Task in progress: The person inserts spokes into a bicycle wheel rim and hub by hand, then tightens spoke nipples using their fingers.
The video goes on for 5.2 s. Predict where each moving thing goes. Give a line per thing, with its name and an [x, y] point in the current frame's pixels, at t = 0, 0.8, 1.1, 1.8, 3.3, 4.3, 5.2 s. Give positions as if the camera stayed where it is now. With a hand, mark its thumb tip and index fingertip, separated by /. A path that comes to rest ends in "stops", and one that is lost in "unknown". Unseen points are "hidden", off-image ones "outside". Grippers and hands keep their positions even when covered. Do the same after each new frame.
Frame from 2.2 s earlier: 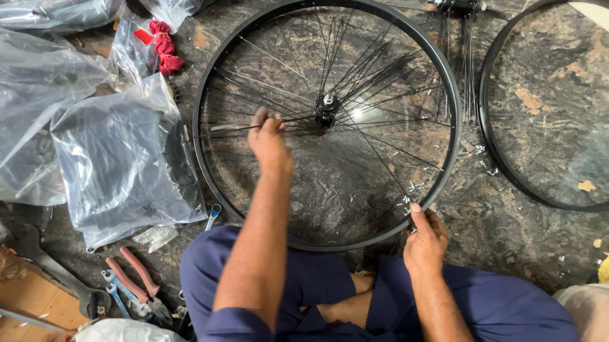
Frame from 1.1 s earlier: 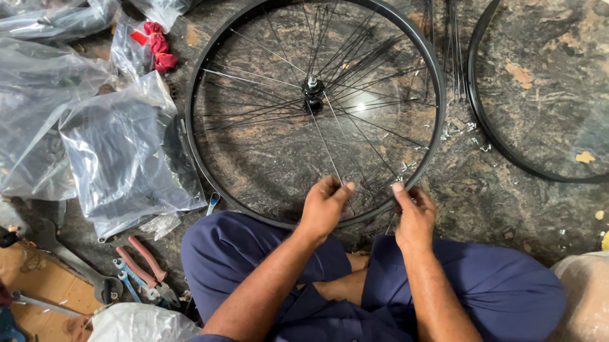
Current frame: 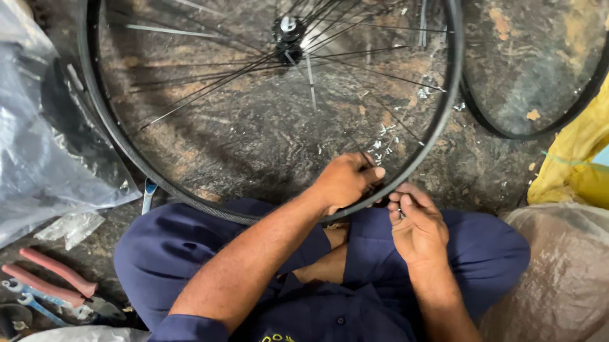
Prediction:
black spoked bicycle wheel: [273, 55] [265, 66] [265, 71] [264, 71] [268, 46] [287, 47] [273, 44]
handful of silver spoke nipples: [400, 213] [396, 209] [398, 206] [401, 199] hidden hidden [385, 189]
left hand: [381, 171]/[374, 176] [386, 171]/[380, 173] [383, 165]/[373, 171] [380, 168]/[371, 173] [374, 178]/[381, 170] [374, 175]/[379, 165] [371, 179]/[370, 172]
right hand: [406, 199]/[405, 187] [402, 197]/[400, 185] [394, 198]/[397, 184] [388, 197]/[394, 185] [381, 187]/[381, 172] [382, 192]/[379, 167] [377, 188]/[374, 172]

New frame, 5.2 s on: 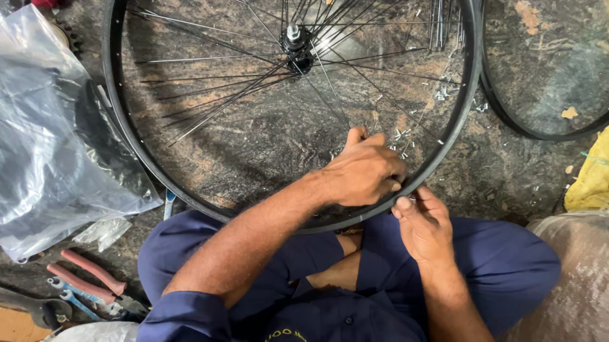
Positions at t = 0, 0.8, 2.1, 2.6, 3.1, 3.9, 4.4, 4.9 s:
black spoked bicycle wheel: [293, 59] [292, 57] [329, 84] [322, 68] [305, 72] [282, 72] [274, 77] [275, 80]
handful of silver spoke nipples: [412, 199] [415, 195] hidden hidden hidden [398, 219] [403, 217] [408, 213]
left hand: [396, 191]/[395, 184] [399, 187]/[396, 178] outside outside [382, 162]/[371, 148] [370, 185]/[369, 188] [388, 178]/[389, 174] [381, 185]/[377, 185]

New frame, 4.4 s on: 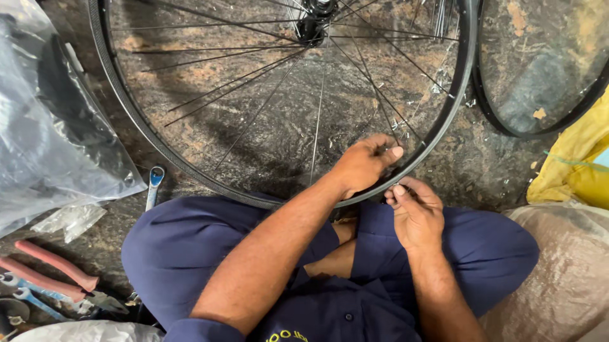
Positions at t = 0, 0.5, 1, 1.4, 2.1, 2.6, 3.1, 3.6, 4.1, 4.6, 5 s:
black spoked bicycle wheel: [284, 36] [284, 39] [286, 45] [284, 42] [283, 31] [288, 25] [293, 41] [284, 34] [290, 42] [286, 47] [271, 54]
handful of silver spoke nipples: [408, 193] [418, 188] [414, 194] [411, 193] hidden hidden [406, 174] [401, 174] hidden hidden hidden
left hand: [401, 151]/[399, 149] [394, 158]/[388, 158] [393, 165]/[388, 166] [392, 165]/[386, 165] [387, 148]/[383, 144] [388, 146]/[370, 139] [394, 159]/[390, 153] [392, 160]/[394, 152] [377, 160]/[377, 152] [374, 160]/[364, 155] [373, 135]/[375, 119]
right hand: [400, 190]/[400, 180] [409, 189]/[412, 177] [400, 191]/[407, 181] [398, 190]/[403, 180] [392, 184]/[393, 171] [389, 184]/[390, 173] [396, 175]/[406, 163] [389, 172]/[395, 164] [371, 171]/[376, 168] [350, 155]/[353, 150] [342, 154]/[343, 151]

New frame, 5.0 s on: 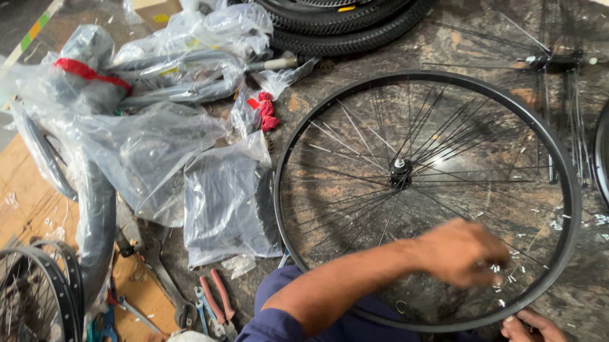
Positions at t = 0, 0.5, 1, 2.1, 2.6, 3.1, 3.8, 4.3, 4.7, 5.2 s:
black spoked bicycle wheel: [425, 196] [436, 206] [436, 200] [427, 219] [426, 217] [420, 212] [425, 213] [423, 202] [410, 207] [409, 207]
handful of silver spoke nipples: hidden hidden hidden outside outside [498, 335] outside hidden hidden hidden
left hand: [494, 277]/[499, 262] [337, 95]/[335, 86] [340, 97]/[337, 89] [487, 323]/[495, 306] [497, 324]/[503, 304] [489, 313]/[495, 295] [485, 315]/[495, 299] [493, 309]/[489, 300] stops

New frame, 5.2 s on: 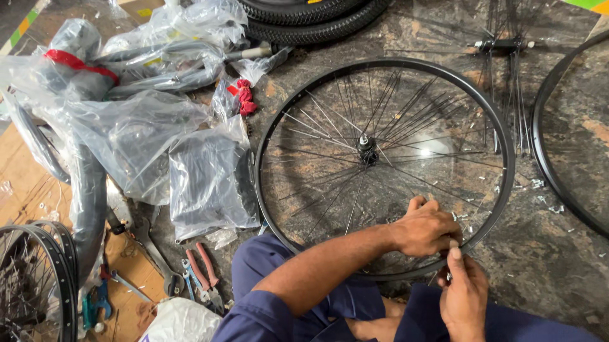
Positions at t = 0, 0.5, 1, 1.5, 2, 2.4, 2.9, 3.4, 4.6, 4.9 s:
black spoked bicycle wheel: [383, 167] [376, 169] [388, 173] [407, 174] [410, 180] [396, 176] [390, 177] [391, 164] [388, 159] [388, 158]
left hand: [457, 248]/[457, 243] [449, 247]/[455, 241] [333, 143]/[329, 136] [338, 82]/[342, 64] [347, 74]/[347, 64] [368, 68]/[374, 61] [370, 65]/[374, 63] [400, 58]/[408, 57] [455, 83]/[470, 87] [467, 86]/[475, 96]
right hand: [456, 252]/[446, 256] [457, 250]/[446, 250] [532, 215]/[521, 221] [509, 222]/[515, 239] [491, 243]/[497, 248] [487, 236]/[491, 242] [475, 242]/[478, 244] [472, 219]/[477, 224] [464, 211]/[468, 217] [462, 209]/[465, 216]

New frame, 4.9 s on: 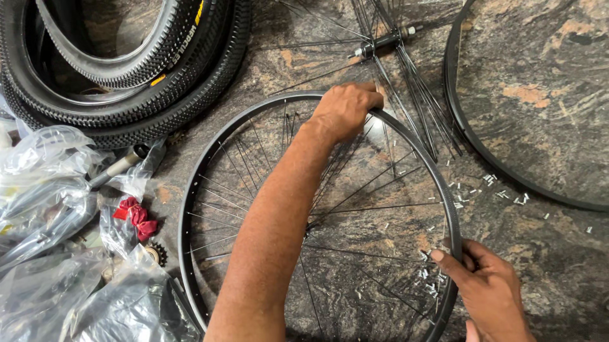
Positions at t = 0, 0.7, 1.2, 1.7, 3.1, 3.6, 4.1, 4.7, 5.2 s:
left hand: [361, 105]/[378, 108] [406, 132]/[416, 143] [402, 134]/[413, 141] [399, 146]/[410, 146] [340, 109]/[365, 101] [311, 104]/[327, 100] [291, 95]/[304, 80] [274, 105]/[283, 102] [256, 107]/[261, 98]
right hand: [437, 255]/[446, 253] [426, 253]/[436, 256] [428, 254]/[435, 254] [426, 256]/[434, 256] [428, 251]/[440, 258] [430, 253]/[439, 254] [436, 251]/[448, 245] [444, 246]/[459, 243] [448, 248]/[463, 244]

